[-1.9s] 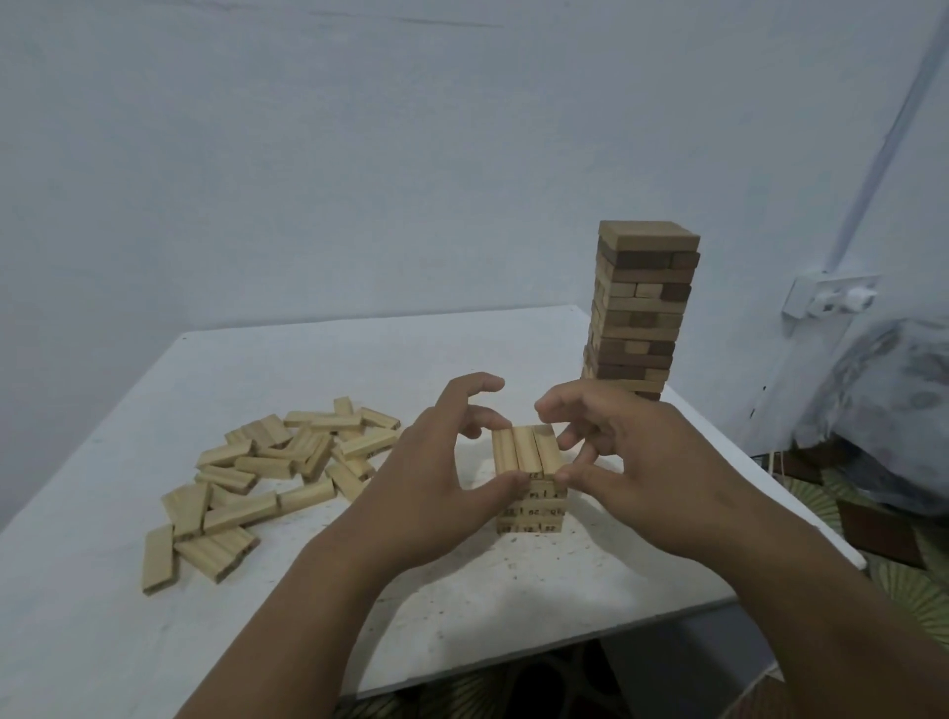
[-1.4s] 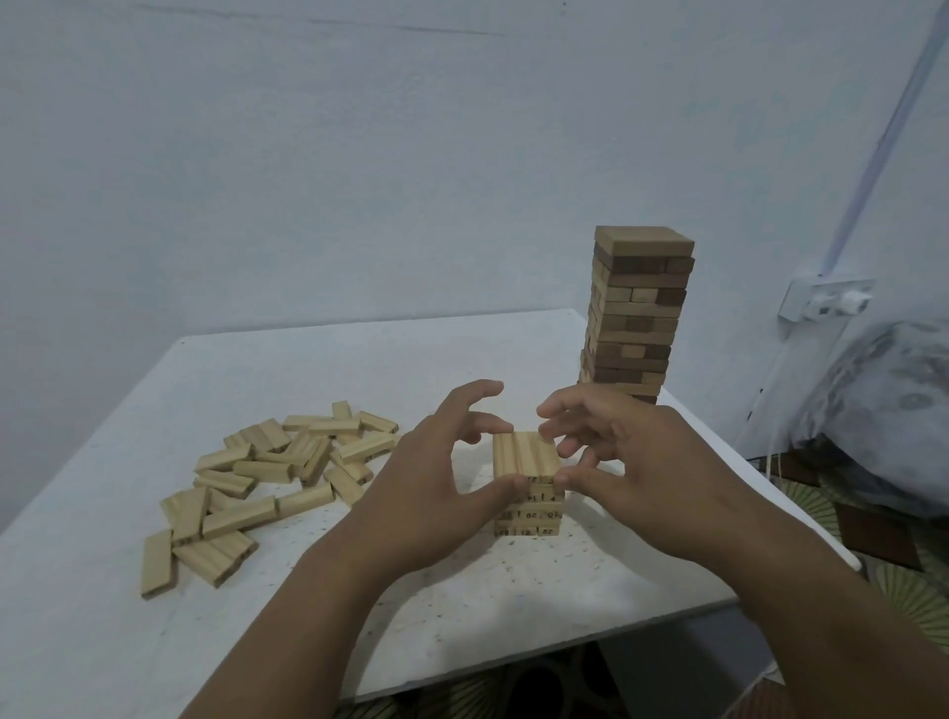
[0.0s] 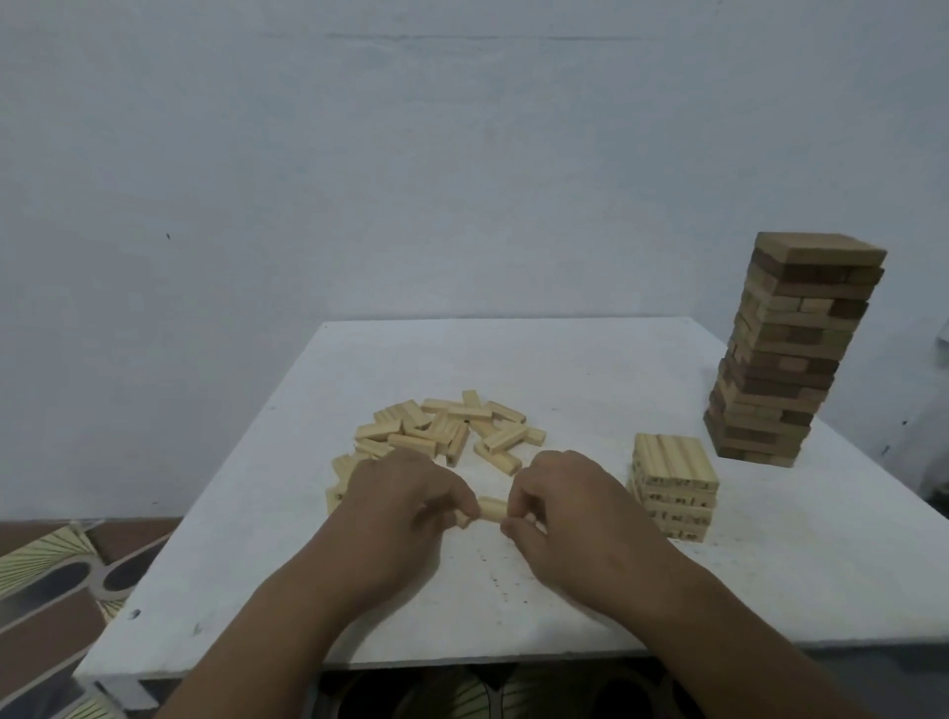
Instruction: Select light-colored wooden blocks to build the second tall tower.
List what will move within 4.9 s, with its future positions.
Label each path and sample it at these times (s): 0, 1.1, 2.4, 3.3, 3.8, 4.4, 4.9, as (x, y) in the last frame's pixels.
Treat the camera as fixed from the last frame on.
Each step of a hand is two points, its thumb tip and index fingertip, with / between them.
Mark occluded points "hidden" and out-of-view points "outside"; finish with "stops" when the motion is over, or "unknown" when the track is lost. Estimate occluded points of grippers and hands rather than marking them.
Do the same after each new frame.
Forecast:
row of three light wooden blocks: (486, 510) (531, 556) (675, 435) (678, 451) stops
left hand: (451, 513)/(479, 516) (510, 555)/(539, 530) (676, 464)/(626, 372) (633, 417)/(650, 408) (637, 418)/(672, 415) (617, 404)/(633, 405) (423, 455)/(467, 441)
right hand: (495, 509)/(506, 516) (521, 583)/(532, 558) (680, 460)/(700, 416) (761, 427)/(683, 414) (754, 434)/(673, 420) (780, 415)/(698, 398) (520, 449)/(497, 398)

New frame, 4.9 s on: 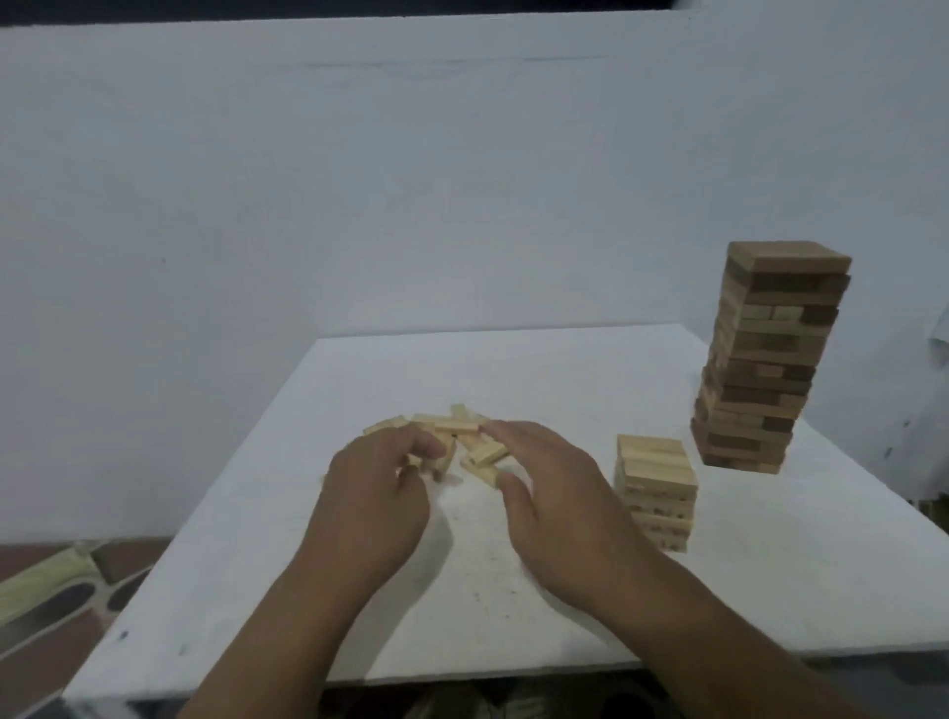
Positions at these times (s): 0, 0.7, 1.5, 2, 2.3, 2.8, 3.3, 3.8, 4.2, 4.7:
row of three light wooden blocks: hidden (453, 543) (489, 535) (501, 538) (520, 489) (663, 442) (678, 452) (661, 460) (644, 468) (644, 468)
left hand: (407, 471)/(449, 456) (456, 535)/(466, 519) (477, 543)/(494, 515) (509, 561)/(505, 522) (521, 517)/(516, 467) (654, 466)/(641, 392) (666, 467)/(650, 359) (524, 469)/(538, 412) (307, 527)/(354, 472) (349, 549)/(348, 530)
right hand: (501, 463)/(478, 413) (481, 534)/(465, 525) (509, 518)/(539, 550) (511, 561)/(488, 510) (524, 510)/(517, 459) (682, 468)/(678, 405) (693, 474)/(695, 412) (567, 469)/(557, 439) (368, 571)/(348, 504) (392, 583)/(398, 565)

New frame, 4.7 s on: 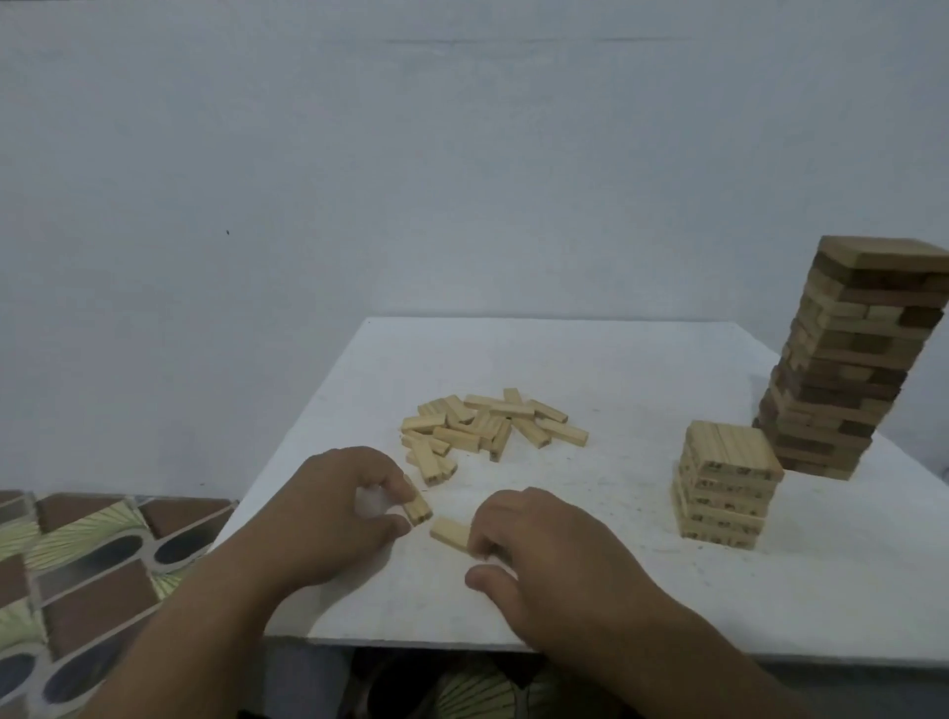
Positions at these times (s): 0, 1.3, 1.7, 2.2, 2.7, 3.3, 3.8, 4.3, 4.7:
row of three light wooden blocks: (442, 526) (599, 560) (602, 560) (632, 464) (761, 439) stops
left hand: (409, 518)/(410, 501) (566, 559)/(586, 538) (571, 570)/(575, 556) (590, 502)/(553, 429) (723, 444)/(683, 364) (713, 430)/(697, 368) (705, 414)/(701, 369) (695, 386)/(684, 362) (701, 403)/(739, 399)
right hand: (460, 554)/(463, 537) (606, 573)/(597, 569) (579, 596)/(600, 566) (643, 508)/(665, 459) (762, 456)/(793, 410) (785, 454)/(773, 387) (768, 456)/(770, 387) (803, 435)/(784, 385) (824, 428)/(750, 397)

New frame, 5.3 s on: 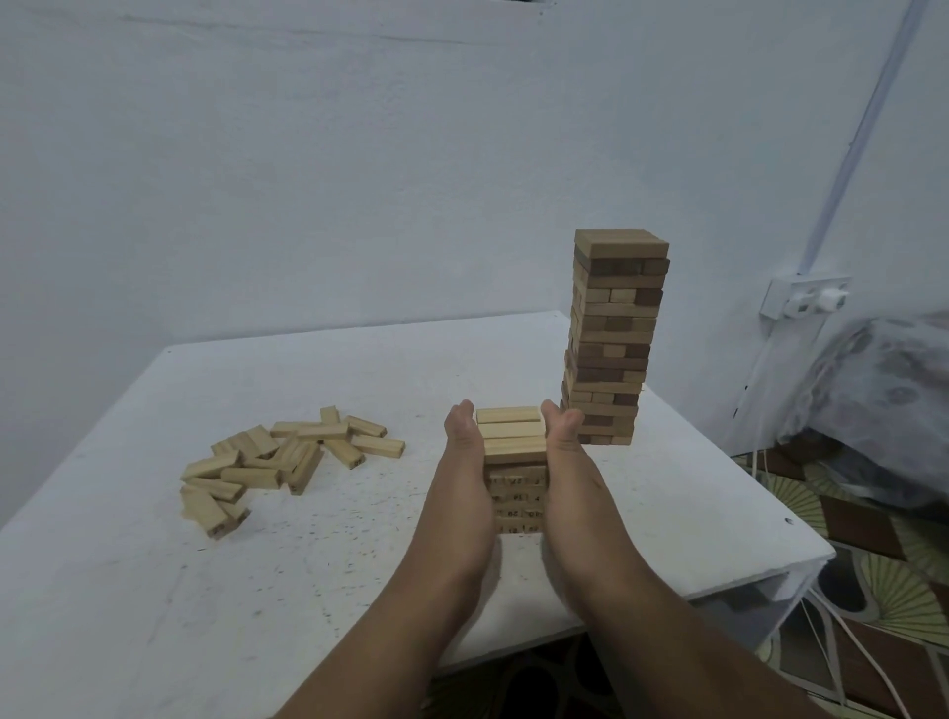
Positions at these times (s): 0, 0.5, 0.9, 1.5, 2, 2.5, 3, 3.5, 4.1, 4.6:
left hand: (463, 411)/(501, 401) (471, 416)/(531, 416) (468, 418)/(521, 412) (477, 408)/(480, 376) (482, 420)/(481, 379) (477, 411)/(482, 377) (473, 423)/(475, 392) (480, 429)/(478, 395) (460, 424)/(520, 417) (393, 408)/(414, 393)
right hand: (569, 415)/(528, 393) (566, 422)/(511, 409) (568, 417)/(515, 403) (555, 419)/(535, 388) (556, 427)/(536, 387) (553, 418)/(536, 382) (556, 422)/(533, 396) (555, 428)/(535, 399) (571, 428)/(511, 411) (506, 393)/(506, 347)

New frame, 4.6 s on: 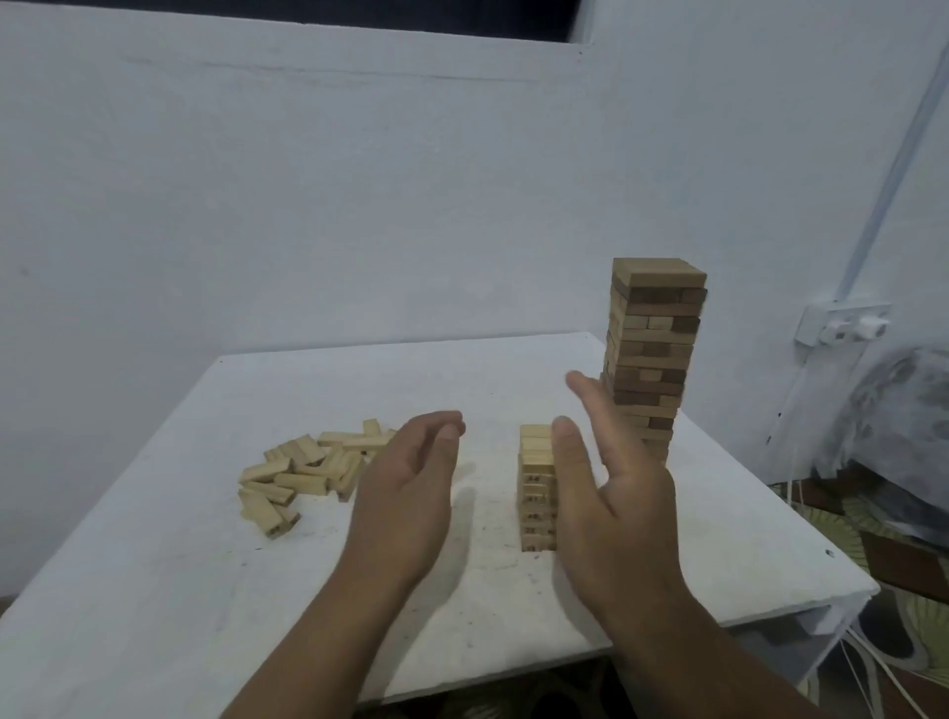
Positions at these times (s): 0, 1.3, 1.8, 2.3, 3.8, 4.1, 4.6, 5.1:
row of three light wooden blocks: hidden (424, 584) (414, 547) (529, 428) hidden (551, 446) stops
left hand: (446, 424)/(464, 410) (392, 582)/(378, 568) (418, 579)/(420, 535) (528, 454)/(529, 403) (444, 437)/(454, 413) (336, 479)/(349, 472) (345, 502)/(354, 505) (375, 531)/(345, 538)
right hand: (558, 415)/(556, 371) (427, 642)/(419, 608) (422, 576)/(431, 573) (540, 455)/(542, 454) (496, 415)/(474, 410) (393, 455)/(364, 432) (425, 483)/(406, 489) (421, 516)/(384, 513)

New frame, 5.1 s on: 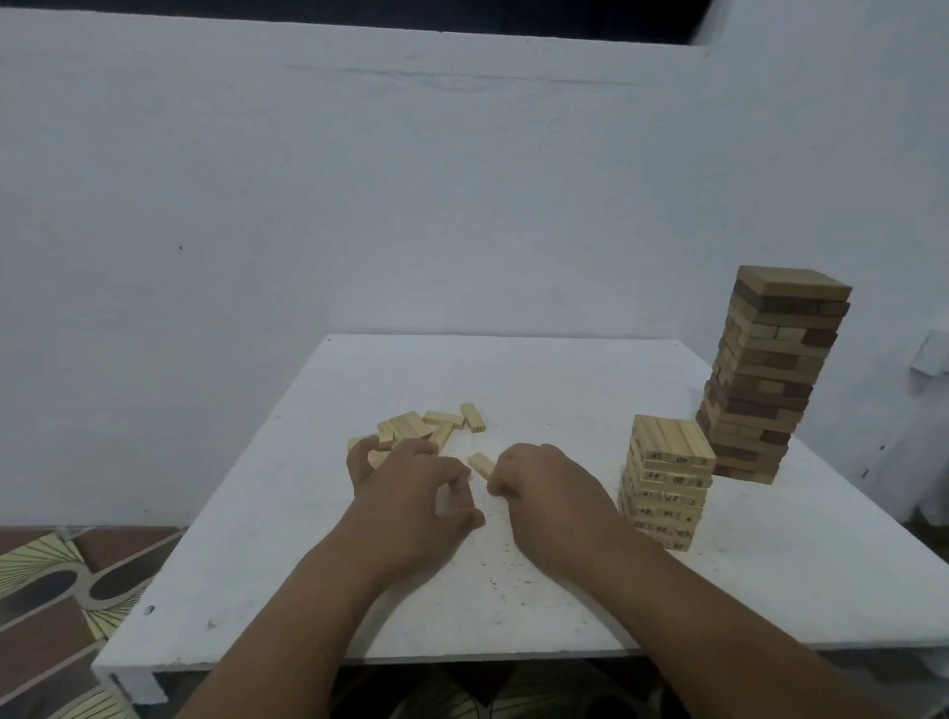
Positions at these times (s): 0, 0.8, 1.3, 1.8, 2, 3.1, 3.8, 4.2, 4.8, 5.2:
row of three light wooden blocks: (480, 470) (505, 530) (516, 536) (519, 544) (519, 544) (593, 417) (670, 424) (669, 430) (674, 432) (677, 434)
left hand: (485, 505)/(458, 507) (482, 521)/(510, 498) (504, 530)/(506, 519) (503, 535)/(509, 525) (502, 538)/(509, 526) (583, 439)/(530, 374) (669, 439)/(610, 373) (668, 443)/(616, 372) (533, 432)/(525, 384) (375, 504)/(381, 479)
right hand: (522, 498)/(488, 491) (539, 533)/(541, 552) (496, 570)/(524, 554) (507, 570)/(539, 570) (507, 568)/(526, 570) (608, 448)/(646, 412) (707, 454)/(740, 413) (707, 462)/(734, 419) (589, 437)/(596, 408) (422, 480)/(399, 454)

